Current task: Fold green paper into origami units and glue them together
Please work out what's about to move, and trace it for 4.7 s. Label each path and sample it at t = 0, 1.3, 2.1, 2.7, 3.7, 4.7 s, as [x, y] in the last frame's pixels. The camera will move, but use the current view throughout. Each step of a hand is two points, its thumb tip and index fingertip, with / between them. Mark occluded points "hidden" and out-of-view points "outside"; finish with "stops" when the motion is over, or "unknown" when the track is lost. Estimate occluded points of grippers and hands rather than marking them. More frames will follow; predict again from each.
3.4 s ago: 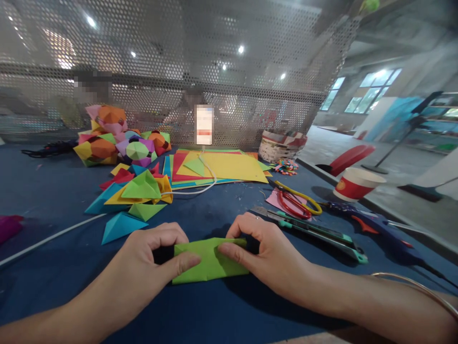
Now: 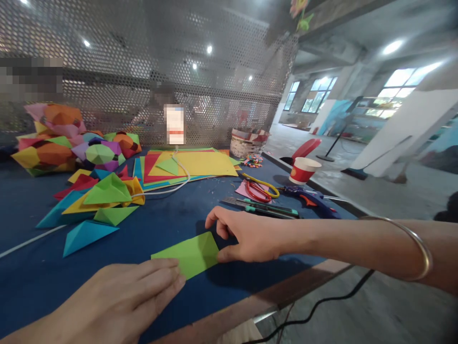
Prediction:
green square origami paper sheet: [188, 256] [187, 262] [177, 267] [191, 264] [178, 267] [191, 256]
right hand: [219, 264]/[209, 231] [185, 249]/[181, 247] [182, 249]/[181, 246] [182, 248]/[181, 246] [184, 249]/[182, 247] [204, 279]/[187, 246]

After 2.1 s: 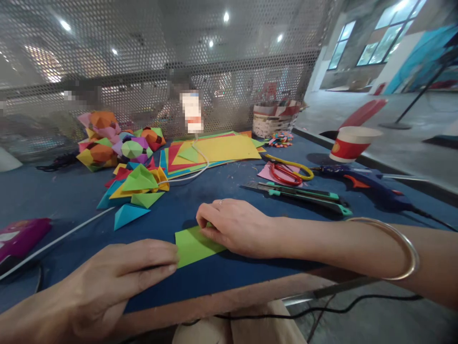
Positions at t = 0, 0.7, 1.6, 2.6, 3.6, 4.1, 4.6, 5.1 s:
green square origami paper sheet: [196, 245] [209, 244] [197, 245] [207, 236] [204, 236] [194, 226] [184, 244] [181, 235]
left hand: [141, 275]/[182, 270] [180, 261]/[220, 267] [139, 268]/[186, 274] [173, 260]/[209, 275] [167, 259]/[207, 275] [168, 198]/[177, 197] [190, 231]/[199, 215] [189, 218]/[197, 203]
right hand: [201, 229]/[201, 227] [201, 228]/[201, 227] [203, 229]/[202, 228] [222, 258]/[206, 228] [212, 241]/[207, 220] [204, 209]/[197, 220] [214, 215]/[175, 220] [201, 225]/[199, 236]

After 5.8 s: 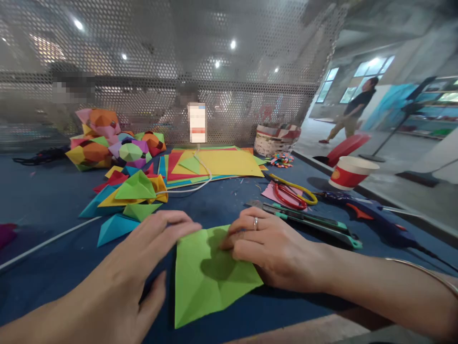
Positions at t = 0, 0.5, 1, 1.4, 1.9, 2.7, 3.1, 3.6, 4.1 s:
left hand: [168, 269]/[199, 235] [168, 287]/[206, 284] [183, 256]/[162, 285] [188, 258]/[187, 249] [193, 262]/[188, 260] [196, 253]/[173, 278] [198, 251]/[164, 277] [194, 250]/[162, 277] [190, 256]/[172, 286]
right hand: [245, 247]/[239, 266] [232, 278]/[234, 281] [220, 258]/[237, 262] [215, 274]/[230, 246] [223, 271]/[215, 235] [220, 252]/[224, 260] [222, 252]/[226, 262] [221, 251]/[225, 261] [225, 258]/[226, 264]

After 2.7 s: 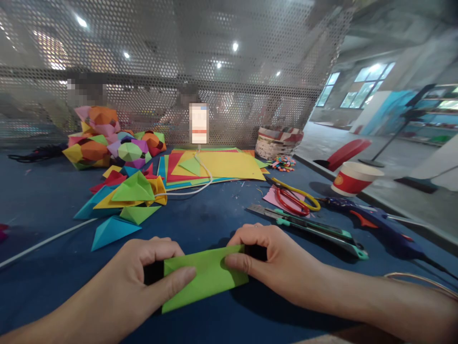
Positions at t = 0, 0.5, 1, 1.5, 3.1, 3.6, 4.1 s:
green square origami paper sheet: [206, 275] [206, 276] [206, 276] [205, 282] [210, 275] [212, 278] [216, 279]
left hand: [195, 261]/[171, 289] [197, 260]/[160, 288] [194, 258]/[159, 287] [189, 265]/[169, 296] [193, 308]/[197, 318] [186, 311]/[195, 320] [181, 303]/[196, 319]
right hand: [221, 261]/[225, 269] [223, 260]/[227, 271] [222, 260]/[226, 270] [226, 267]/[226, 273] [234, 305]/[209, 319] [241, 309]/[233, 311] [272, 278]/[261, 308]

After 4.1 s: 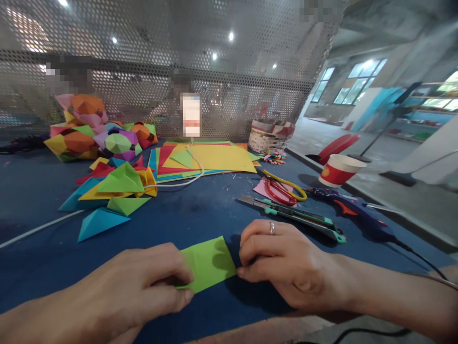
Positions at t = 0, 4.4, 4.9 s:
green square origami paper sheet: [203, 265] [193, 272] [193, 272]
right hand: [255, 261]/[243, 288] [241, 245]/[225, 266] [237, 244]/[218, 264]

